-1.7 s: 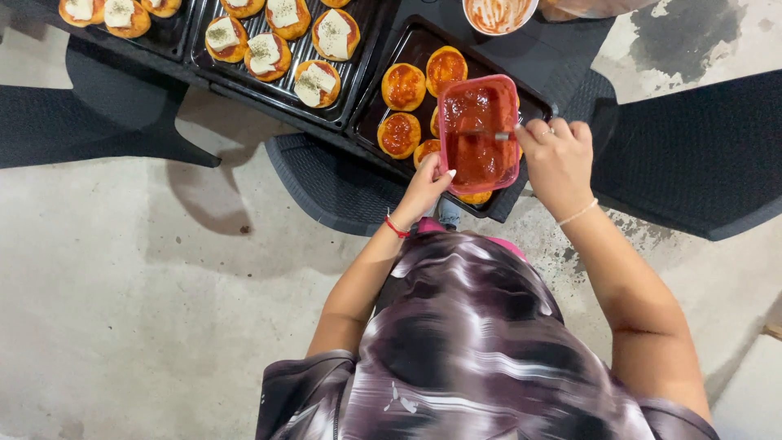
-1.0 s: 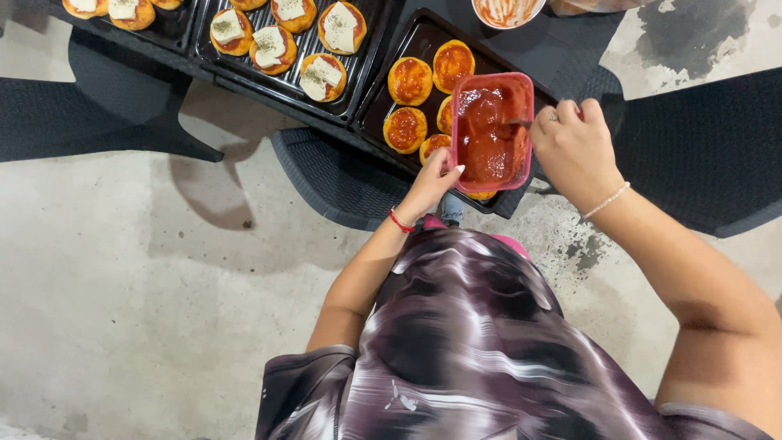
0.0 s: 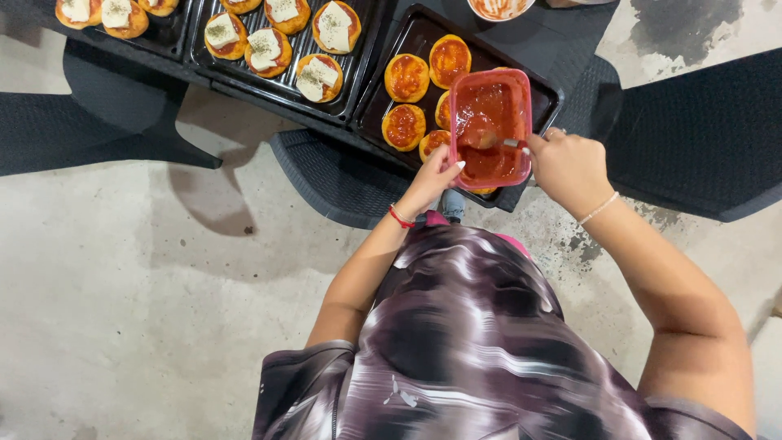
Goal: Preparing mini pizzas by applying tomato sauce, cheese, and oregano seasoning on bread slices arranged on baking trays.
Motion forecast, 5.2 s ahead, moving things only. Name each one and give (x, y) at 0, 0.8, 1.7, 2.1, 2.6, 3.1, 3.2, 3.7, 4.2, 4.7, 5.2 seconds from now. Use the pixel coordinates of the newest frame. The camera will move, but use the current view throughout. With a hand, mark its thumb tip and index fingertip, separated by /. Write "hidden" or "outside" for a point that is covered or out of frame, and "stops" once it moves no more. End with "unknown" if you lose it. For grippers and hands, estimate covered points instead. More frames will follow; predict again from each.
pink rectangular sauce container: (490, 128) (498, 134) (451, 117) (438, 131) (438, 135) (453, 132) (461, 132) (470, 133) (428, 136) stops
metal spoon with red handle: (512, 143) (530, 128) (548, 147) (545, 138) (542, 149) (551, 142) (553, 139) (513, 166) (524, 169) (505, 165) (518, 174)
left hand: (463, 162)/(455, 166) (469, 166)/(460, 167) (438, 155)/(434, 158) (430, 171)/(427, 173) (434, 176)/(429, 178) (446, 172)/(441, 173) (452, 170)/(447, 171) (457, 172)/(449, 175) (429, 173)/(425, 174) (424, 181)/(419, 182) (424, 181)/(421, 178)
right hand: (537, 150)/(540, 150) (553, 129)/(551, 131) (562, 161)/(564, 149) (564, 150)/(561, 142) (560, 152)/(559, 149) (569, 153)/(568, 145) (571, 150)/(571, 140) (535, 167)/(531, 161) (542, 174)/(540, 166) (525, 171)/(522, 163) (533, 180)/(530, 172)

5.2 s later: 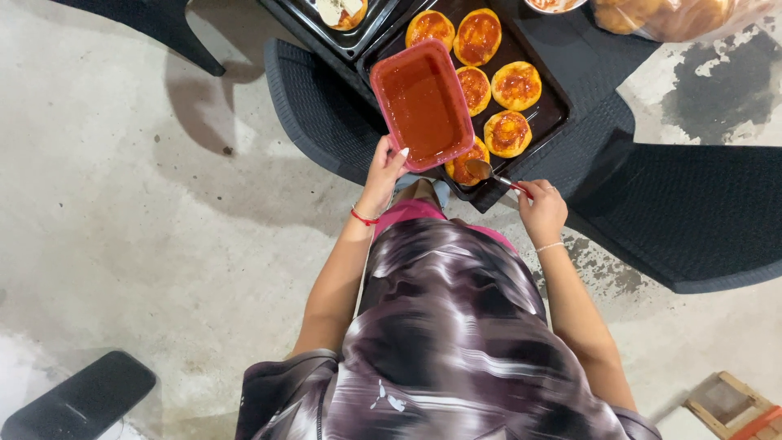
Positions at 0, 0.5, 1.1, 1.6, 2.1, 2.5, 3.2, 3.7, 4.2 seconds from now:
pink rectangular sauce container: (422, 105) (432, 108) (453, 105) (440, 100) (410, 87) (409, 89) (406, 82) (365, 77) (370, 98)
metal spoon with red handle: (502, 181) (541, 157) (484, 149) (545, 107) (540, 104) (535, 109) (544, 120) (501, 110) (480, 97)
left hand: (407, 148)/(405, 144) (416, 149)/(412, 147) (432, 146)/(426, 148) (421, 139)/(419, 139) (398, 130)/(395, 129) (397, 132)/(393, 133) (395, 126)/(392, 126) (359, 126)/(357, 125) (366, 146)/(363, 143)
right hand: (515, 191)/(515, 183) (552, 173)/(553, 166) (506, 158)/(507, 150) (555, 124)/(560, 115) (554, 122)/(558, 112) (551, 121)/(552, 119) (557, 134)/(559, 131) (518, 121)/(520, 116) (499, 114)/(499, 104)

